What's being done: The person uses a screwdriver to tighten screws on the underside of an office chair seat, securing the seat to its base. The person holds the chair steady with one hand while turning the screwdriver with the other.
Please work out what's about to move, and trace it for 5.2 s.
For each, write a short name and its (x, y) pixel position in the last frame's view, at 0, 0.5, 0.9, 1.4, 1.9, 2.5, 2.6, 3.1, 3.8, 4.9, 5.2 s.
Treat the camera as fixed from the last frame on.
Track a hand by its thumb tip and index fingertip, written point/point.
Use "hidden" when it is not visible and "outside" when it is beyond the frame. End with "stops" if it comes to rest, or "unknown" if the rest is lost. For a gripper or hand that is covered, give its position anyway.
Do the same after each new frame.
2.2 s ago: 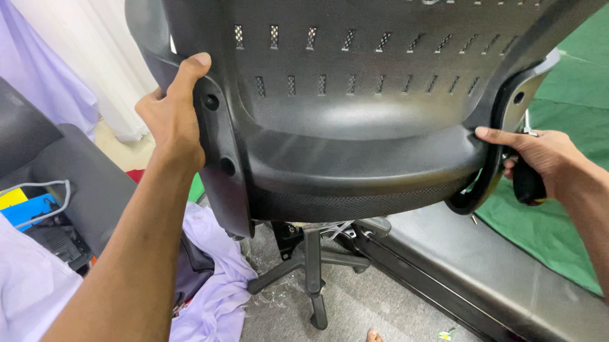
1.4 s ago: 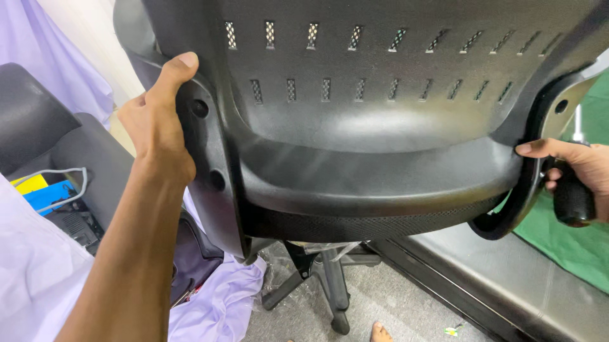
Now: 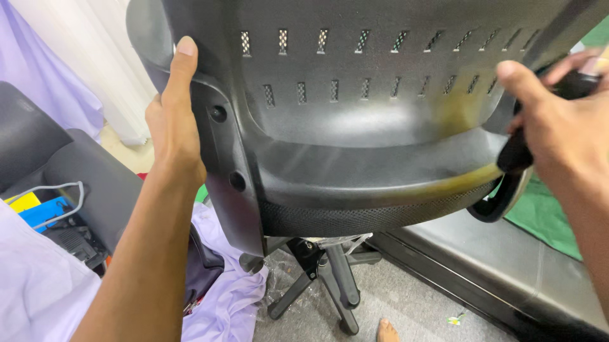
black office chair: (366, 158) (352, 136) (341, 131) (340, 132) (345, 135) (370, 144) (370, 150) (383, 170) (388, 184) (340, 192) (342, 184)
black-handled screwdriver: (557, 100) (297, 114) (256, 121) (250, 122) (264, 115) (340, 179) (354, 200) (431, 291) (327, 319) (284, 271) (289, 270)
left hand: (187, 45)/(184, 73) (166, 53)/(194, 100) (171, 56)/(200, 125) (162, 63)/(194, 130) (160, 63)/(202, 101) (184, 103)/(206, 128) (200, 122)/(210, 138) (243, 172)/(231, 146) (254, 195)/(264, 195) (269, 175)/(259, 180) (248, 166)/(234, 173)
right hand: (516, 80)/(555, 89) (274, 113)/(260, 51) (255, 125)/(205, 44) (250, 132)/(200, 51) (246, 125)/(227, 48) (296, 179)/(304, 179) (311, 201)/(315, 205) (389, 285)/(382, 282) (305, 285)/(281, 287) (284, 228)/(242, 254) (291, 226)/(246, 249)

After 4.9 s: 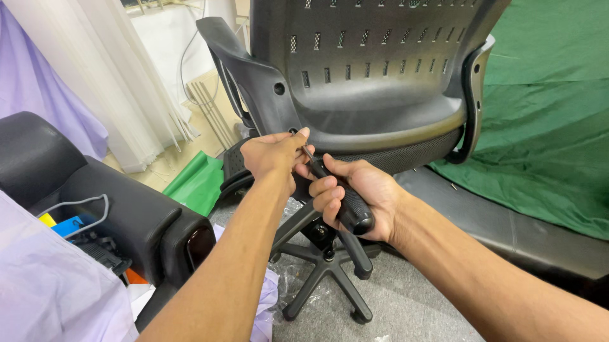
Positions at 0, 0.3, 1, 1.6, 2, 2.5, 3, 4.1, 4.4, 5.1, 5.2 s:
black-handled screwdriver: (329, 181) (333, 179) (331, 186) (334, 181) (335, 189) (332, 189) (332, 182) (335, 182) (332, 182) (327, 196) (325, 192)
left hand: (303, 133)/(295, 139) (288, 128)/(273, 140) (289, 128)/(281, 130) (285, 126)/(280, 130) (281, 129)/(271, 139) (308, 140)/(309, 154) (279, 118)/(278, 134) (280, 119)/(272, 134) (283, 119)/(273, 130) (284, 128)/(264, 154) (287, 128)/(272, 162)
right hand: (325, 155)/(302, 169) (329, 153)/(305, 164) (324, 158)/(310, 175) (309, 171)/(324, 185) (319, 167)/(310, 187) (334, 167)/(309, 176) (332, 160)/(310, 164) (336, 162)/(314, 163) (329, 160)/(309, 168) (314, 173)/(305, 194) (324, 171)/(303, 191)

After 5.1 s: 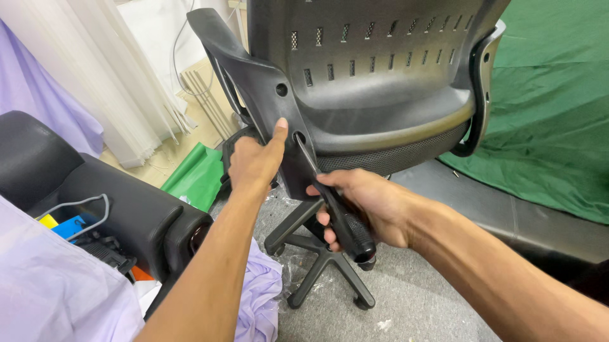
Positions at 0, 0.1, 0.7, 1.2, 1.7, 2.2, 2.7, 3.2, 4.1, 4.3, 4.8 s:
black-handled screwdriver: (332, 199) (331, 196) (338, 186) (342, 183) (341, 191) (345, 183) (332, 188) (338, 188) (344, 193) (339, 197) (345, 190)
left hand: (285, 125)/(265, 152) (288, 126)/(273, 161) (311, 140)/(314, 142) (283, 100)/(271, 117) (286, 107)/(276, 116) (314, 133)/(300, 149) (317, 155)/(311, 159) (314, 144)/(316, 157) (316, 154)/(300, 166) (317, 149)/(317, 157) (315, 147)/(319, 156)
right hand: (318, 176)/(309, 197) (329, 173)/(307, 195) (335, 164)/(322, 180) (336, 158)/(324, 174) (327, 191)/(340, 203) (346, 164)/(321, 170) (316, 193)/(324, 197) (339, 168)/(314, 178) (340, 172)/(321, 188) (330, 184)/(328, 206) (341, 166)/(320, 179)

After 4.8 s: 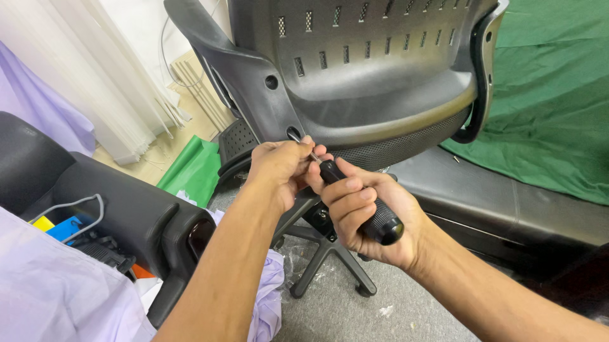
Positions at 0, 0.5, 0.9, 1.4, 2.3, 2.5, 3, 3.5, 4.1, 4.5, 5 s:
black-handled screwdriver: (342, 184) (328, 199) (336, 179) (329, 198) (332, 201) (342, 186) (332, 198) (340, 188) (343, 186) stops
left hand: (309, 138)/(314, 147) (306, 149)/(314, 155) (305, 138)/(309, 134) (306, 148)/(310, 156) (309, 143)/(314, 154) (312, 137)/(315, 147) (303, 141)/(315, 148) (271, 107)/(265, 120) (276, 111)/(259, 124) stops
right hand: (337, 158)/(315, 174) (313, 174)/(310, 207) (333, 147)/(317, 165) (309, 172)/(314, 206) (316, 175)/(312, 205) (337, 155)/(308, 175) (310, 179)/(313, 208) (339, 162)/(319, 178) (339, 158)/(319, 179) stops

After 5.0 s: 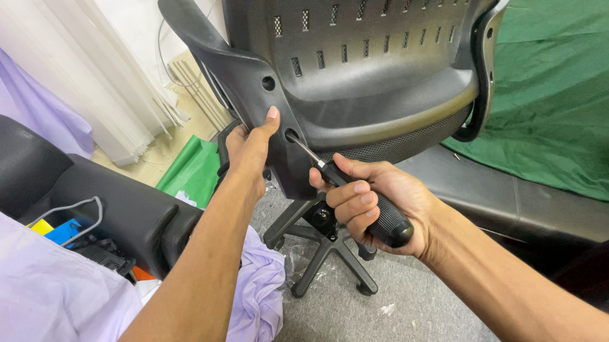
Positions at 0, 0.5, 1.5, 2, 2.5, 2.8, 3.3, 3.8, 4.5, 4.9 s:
black office chair: (357, 105) (357, 104) (353, 105) (353, 105) (353, 105) (353, 105) (353, 105) (351, 98) (346, 98) (349, 103)
black-handled screwdriver: (344, 183) (344, 186) (329, 193) (335, 188) (330, 193) (331, 195) (330, 189) (349, 193) (351, 169) (338, 172)
left hand: (274, 110)/(254, 125) (275, 113)/(260, 122) (304, 137)/(306, 147) (306, 136)/(307, 147) (300, 137)/(305, 142) (303, 139)/(309, 146) (280, 128)/(279, 155) (294, 106)/(257, 104) (273, 120)/(259, 112) (273, 122)/(259, 108)
right hand: (340, 157)/(321, 176) (325, 159)/(320, 190) (318, 164)/(309, 188) (327, 156)/(308, 175) (322, 171)/(310, 194) (313, 182)/(315, 204) (334, 167)/(314, 183) (334, 190)/(350, 218) (331, 181)/(343, 181) (328, 168)/(331, 185)

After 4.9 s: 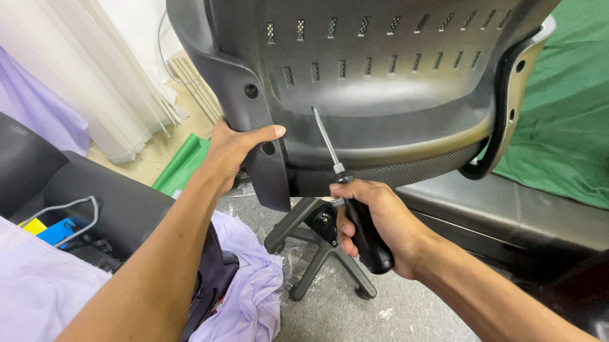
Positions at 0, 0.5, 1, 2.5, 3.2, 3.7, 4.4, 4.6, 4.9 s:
black-handled screwdriver: (347, 189) (339, 220) (342, 209) (336, 218) (333, 213) (337, 212) (332, 215) (362, 215) (468, 159)
left hand: (277, 132)/(262, 115) (288, 137)/(244, 113) (293, 147)/(258, 111) (309, 151)/(307, 163) (306, 148)/(306, 157) (306, 142)/(303, 158) (288, 109)/(272, 119) (301, 114)/(273, 122) (305, 123)/(277, 117)
right hand: (337, 185)/(340, 203) (347, 214)/(325, 232) (344, 205)/(327, 218) (346, 199)/(317, 211) (318, 207)/(323, 233) (344, 190)/(317, 209) (334, 193)/(318, 225) (342, 214)/(350, 233) (436, 164)/(445, 175)

